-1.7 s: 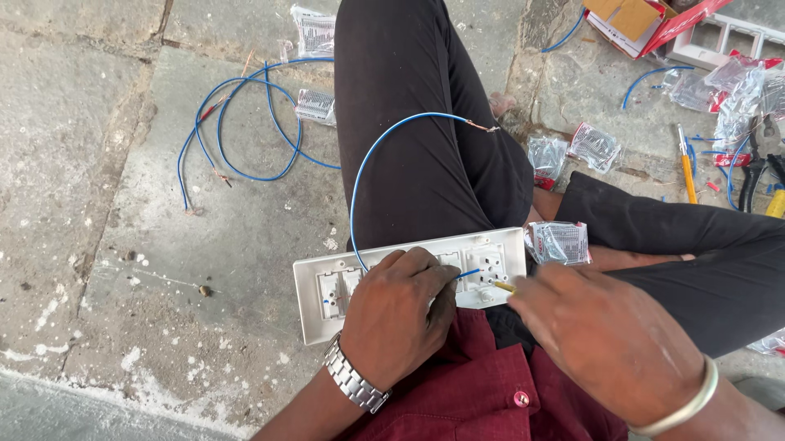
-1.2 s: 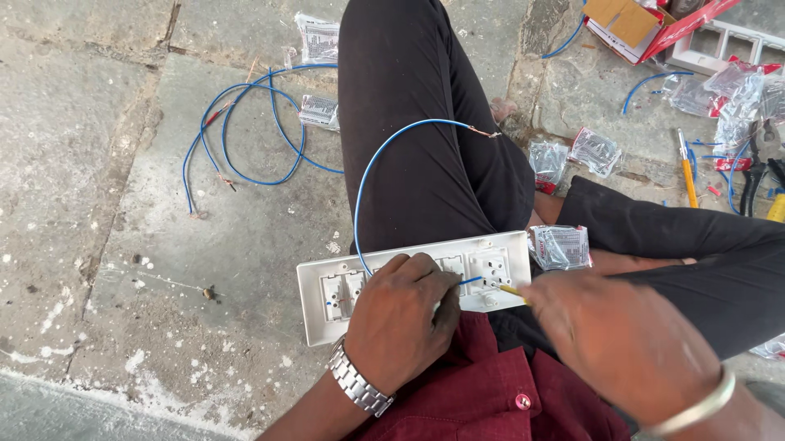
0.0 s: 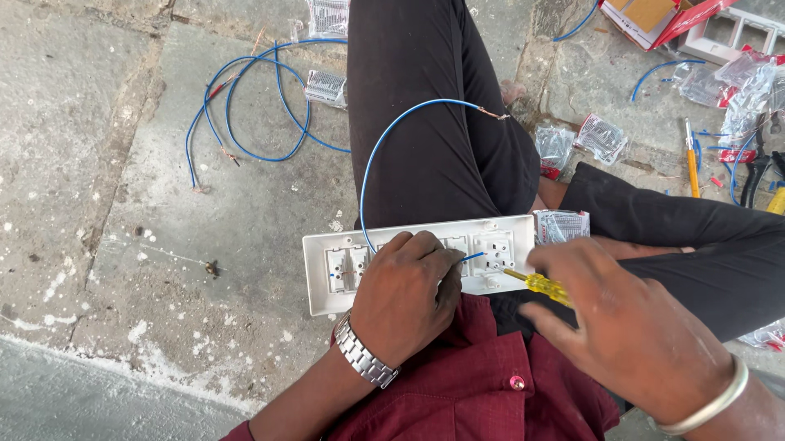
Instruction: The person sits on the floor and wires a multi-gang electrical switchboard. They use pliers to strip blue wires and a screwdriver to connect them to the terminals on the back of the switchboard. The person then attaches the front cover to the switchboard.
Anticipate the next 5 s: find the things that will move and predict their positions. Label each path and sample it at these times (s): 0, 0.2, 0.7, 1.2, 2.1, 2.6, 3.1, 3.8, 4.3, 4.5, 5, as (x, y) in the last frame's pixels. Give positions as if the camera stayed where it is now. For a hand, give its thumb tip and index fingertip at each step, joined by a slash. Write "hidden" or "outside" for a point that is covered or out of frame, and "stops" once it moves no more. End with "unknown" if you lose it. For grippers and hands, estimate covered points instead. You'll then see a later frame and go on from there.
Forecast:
yellow screwdriver: (542, 285) (536, 286) (601, 261) (528, 291) (578, 278) (604, 275) (602, 275) (571, 262) (562, 259) (556, 259) (551, 256)
blue wire: (386, 130) (386, 130) (389, 133) (398, 132) (396, 123) (399, 117) (397, 123) stops
left hand: (454, 277)/(456, 259) (454, 278)/(455, 260) (456, 272)/(458, 259) (462, 271)/(458, 269) (453, 274)/(453, 265) (457, 270)/(460, 258) (457, 269)/(462, 259) (464, 275)/(467, 268) (472, 285)/(471, 274) (473, 283)/(474, 273) (480, 279)/(477, 273)
right hand: (534, 302)/(543, 267) (534, 305)/(540, 271) (583, 289)/(597, 249) (497, 273)/(512, 253) (559, 270)/(557, 238) (566, 262)/(577, 242) (564, 263)/(573, 248) (548, 256)/(546, 245) (537, 260)/(541, 247) stops

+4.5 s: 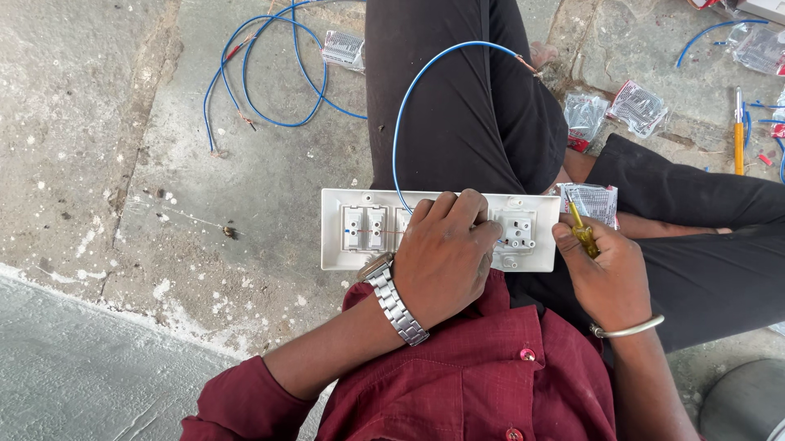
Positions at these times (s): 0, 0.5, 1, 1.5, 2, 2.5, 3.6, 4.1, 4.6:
yellow screwdriver: (580, 229) (575, 226) (619, 270) (585, 274) (537, 255) (536, 253) (536, 247) hidden hidden
right hand: (556, 228)/(564, 221) (556, 232)/(563, 219) (613, 283)/(624, 256) (581, 290)/(585, 260) (572, 298)/(560, 262) (570, 269)/(584, 263) (575, 266)/(589, 266) (557, 267)/(574, 251) (567, 269)/(579, 260)

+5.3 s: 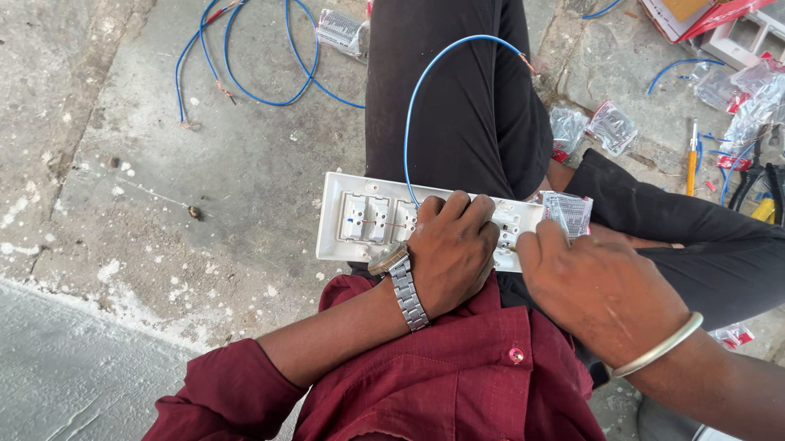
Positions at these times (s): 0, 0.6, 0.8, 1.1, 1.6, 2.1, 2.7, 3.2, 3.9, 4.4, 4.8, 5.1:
white switchboard: (430, 224) (425, 224) (422, 224) (416, 223) (417, 199) (413, 196) (408, 197) (425, 213) (426, 259) (435, 223) (434, 220) (441, 194)
yellow screwdriver: hidden (517, 254) (524, 251) (506, 247) (516, 219) (525, 215) (513, 212) (620, 203) (565, 234) (558, 220) (566, 199) (564, 229)
blue wire: (426, 71) (431, 71) (423, 66) (412, 67) (415, 36) (412, 36) (406, 39) (422, 46) (457, 118) (470, 125) (537, 152) (522, 150)
left hand: (488, 249)/(486, 237) (486, 246)/(482, 236) (483, 258)/(495, 210) (483, 243)/(493, 184) (471, 163)/(467, 152) (474, 163)/(471, 154) (468, 158)/(468, 156) (499, 222)/(505, 135) (510, 292)/(539, 224) (509, 204)/(466, 131) (504, 205)/(500, 187) (497, 212)/(496, 189)
right hand: (556, 264)/(554, 253) (530, 269)/(547, 268) (523, 268)/(549, 255) (535, 285)/(524, 259) (526, 244)/(513, 204) (516, 224)/(508, 195) (516, 203)/(504, 214) (594, 212)/(582, 221) (540, 247)/(532, 229) (532, 226)/(529, 215) (536, 211)/(540, 214) (530, 222)/(541, 231)

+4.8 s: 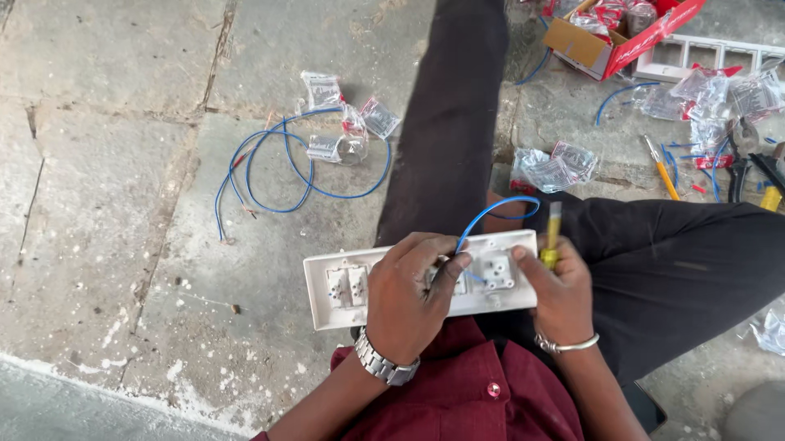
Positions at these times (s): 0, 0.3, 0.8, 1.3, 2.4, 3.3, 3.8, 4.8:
white switchboard: (421, 279) (425, 255) (416, 243) (419, 208) (466, 238) (459, 240) (461, 242) (455, 245)
yellow screwdriver: (552, 239) (558, 268) (540, 270) (518, 243) (530, 288) (495, 263) (482, 263) (521, 339)
blue wire: (483, 212) (467, 213) (440, 187) (426, 176) (447, 209) (440, 213) (438, 213) (453, 218)
left hand: (464, 262)/(458, 247) (461, 268)/(459, 247) (422, 232)/(423, 209) (399, 212)/(407, 201) (420, 218)/(428, 213) (426, 227)/(433, 217) (426, 228)/(434, 217) (426, 215)/(441, 204)
right hand: (524, 255)/(532, 256) (523, 265)/(538, 271) (510, 280)/(522, 280) (501, 256)/(513, 265) (532, 301)/(538, 267) (498, 268)/(527, 264) (483, 275)/(495, 252) (552, 361)/(552, 347)

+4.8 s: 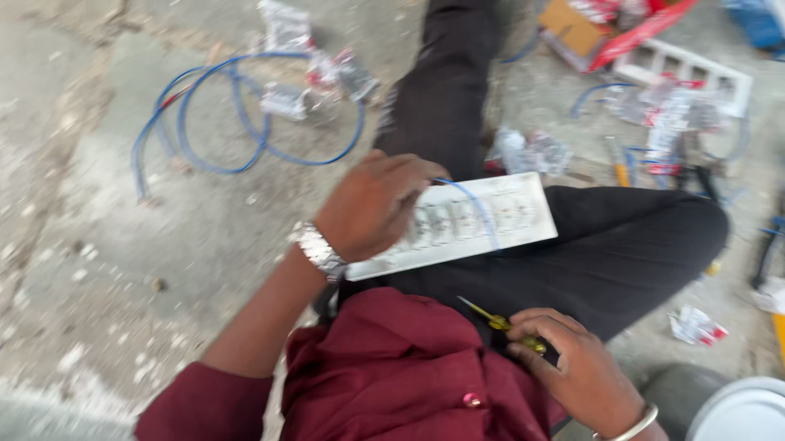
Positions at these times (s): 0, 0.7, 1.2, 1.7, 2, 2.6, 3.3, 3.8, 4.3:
white switchboard: (448, 227) (462, 196) (437, 187) (426, 175) (430, 177) (430, 177) (426, 184) (424, 186) (431, 199)
yellow screwdriver: (503, 326) (491, 313) stops
blue wire: (472, 197) (486, 166) (468, 147) (447, 214) (454, 186) (469, 198) (537, 138) stops
black-handled pliers: (694, 160) (694, 160) (629, 199) (562, 239) (517, 266) (473, 255) (462, 242) (456, 235) (440, 210)
left hand: (417, 191)/(435, 179) (419, 184)/(424, 179) (409, 148)/(414, 138) (410, 231)/(408, 214) (413, 226)/(410, 216) (422, 231)/(418, 222) (423, 228)/(417, 218) (434, 237)/(412, 217) (468, 248)/(402, 235)
right hand: (523, 344)/(522, 331) (667, 168)/(710, 171) (631, 161)/(662, 140) (623, 227)/(645, 182) (540, 337)/(502, 270) (503, 312)/(481, 253) (478, 301)/(469, 237) (480, 284)/(483, 225) (466, 238)/(468, 211)

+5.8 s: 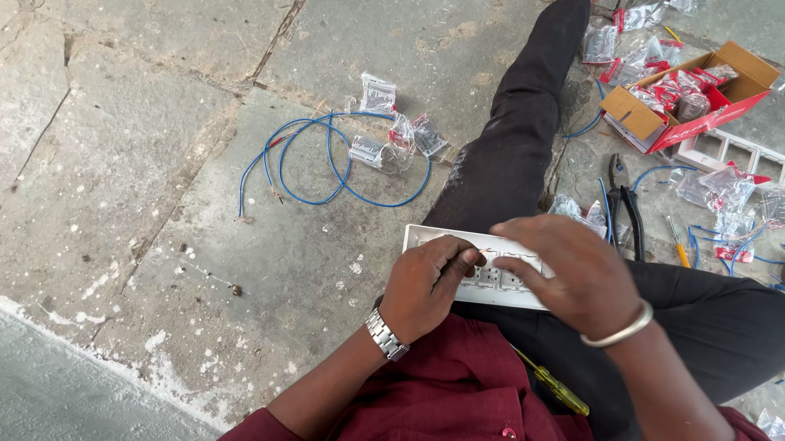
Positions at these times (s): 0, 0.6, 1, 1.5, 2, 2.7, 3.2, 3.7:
left hand: (472, 253)/(474, 256) (482, 279)/(489, 266) (483, 283)/(489, 272) (484, 283)/(490, 274) (485, 277)/(485, 265) (486, 277)/(483, 267) (478, 289)/(479, 274) (470, 292)/(464, 279)
right hand: (510, 264)/(512, 229) (508, 277)/(507, 277) (510, 294)/(517, 274) (508, 288)/(511, 278) (499, 269)/(510, 259) (496, 274)/(502, 268) (491, 281)/(499, 275) (492, 282)/(499, 278)

